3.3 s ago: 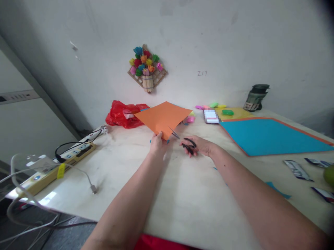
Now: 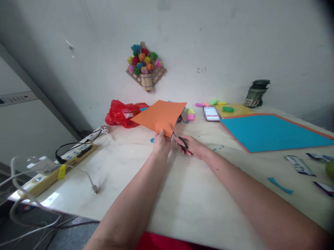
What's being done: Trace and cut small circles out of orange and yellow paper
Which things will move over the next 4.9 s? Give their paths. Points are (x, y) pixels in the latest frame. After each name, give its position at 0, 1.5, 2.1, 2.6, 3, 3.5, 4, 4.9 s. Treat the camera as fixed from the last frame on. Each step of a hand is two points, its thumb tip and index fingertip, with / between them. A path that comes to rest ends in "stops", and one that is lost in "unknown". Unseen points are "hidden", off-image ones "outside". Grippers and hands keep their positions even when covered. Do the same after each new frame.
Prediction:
orange paper sheet: (160, 116) (161, 116) (164, 116) (163, 115) (164, 115) (166, 116) (168, 116) (174, 122)

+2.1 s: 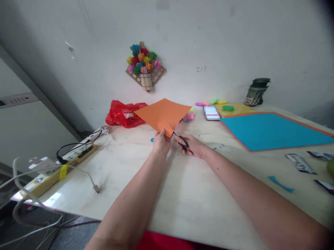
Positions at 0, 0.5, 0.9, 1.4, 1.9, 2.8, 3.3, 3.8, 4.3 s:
orange paper sheet: (163, 115) (163, 115) (164, 115) (166, 116) (168, 116) (174, 121) (173, 121) stops

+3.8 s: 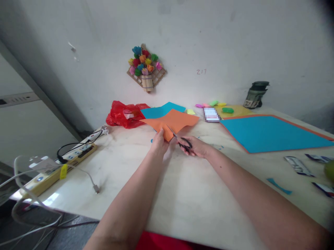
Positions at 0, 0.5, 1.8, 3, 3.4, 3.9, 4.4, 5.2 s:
orange paper sheet: (172, 122) (171, 121) (176, 125) (175, 125) (175, 125) (176, 125) (178, 126) (179, 127)
right hand: (178, 139)/(178, 145) (178, 140)/(178, 145) (177, 147)/(180, 149) stops

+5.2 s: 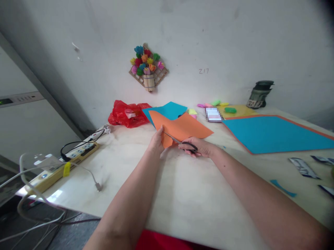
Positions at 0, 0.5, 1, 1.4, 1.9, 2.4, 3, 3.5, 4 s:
black-handled scissors: (181, 142) (182, 142) (182, 142) (179, 143) (181, 142) (183, 141) (190, 140) (188, 139) (190, 145)
left hand: (164, 126)/(168, 126) (164, 125)/(168, 125) (163, 125)/(168, 126) (163, 124)/(165, 124) (161, 125)/(164, 125) (162, 125)/(165, 125) (168, 125)/(170, 125) (167, 126)/(167, 125) (173, 127)/(174, 127)
right hand: (179, 145)/(181, 150) (180, 145)/(181, 150) (180, 146)/(182, 150) (177, 147)/(178, 148) (178, 149)/(188, 142) (182, 143)/(181, 140) (187, 145)/(190, 148) (187, 142)/(184, 137) (191, 150)/(185, 146)

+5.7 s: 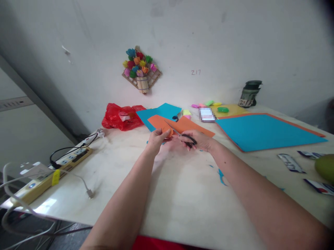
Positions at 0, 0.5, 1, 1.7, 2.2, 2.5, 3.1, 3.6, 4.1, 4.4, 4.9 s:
left hand: (172, 130)/(170, 132) (169, 130)/(168, 131) (169, 130)/(169, 129) stops
right hand: (179, 137)/(182, 142) (180, 137)/(182, 142) (180, 137)/(180, 142) (177, 136)/(179, 141) (178, 137)/(179, 142) (177, 138)/(179, 142) (177, 138)/(179, 142) (176, 140)/(178, 141) (176, 139)/(178, 142) (176, 138)/(178, 142) (174, 140)/(173, 138)

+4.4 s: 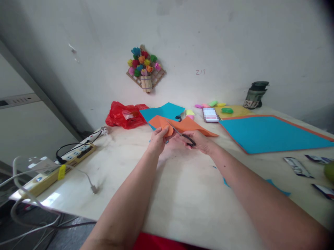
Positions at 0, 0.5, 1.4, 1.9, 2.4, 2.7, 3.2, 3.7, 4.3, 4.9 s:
left hand: (169, 127)/(170, 127) (170, 128)/(171, 129) (173, 130)/(174, 131) (173, 130)/(174, 130) (172, 130)/(174, 130) (173, 131)/(174, 131) (173, 131)/(174, 132) (174, 132)/(173, 135) stops
right hand: (180, 138)/(182, 142) (177, 139)/(176, 137) (181, 138)/(184, 142) (181, 137)/(184, 142) (180, 138)/(183, 142) (180, 137)/(182, 142) (182, 138)/(183, 143) (183, 140)/(181, 139) (182, 138)/(185, 143) (182, 140)/(184, 143)

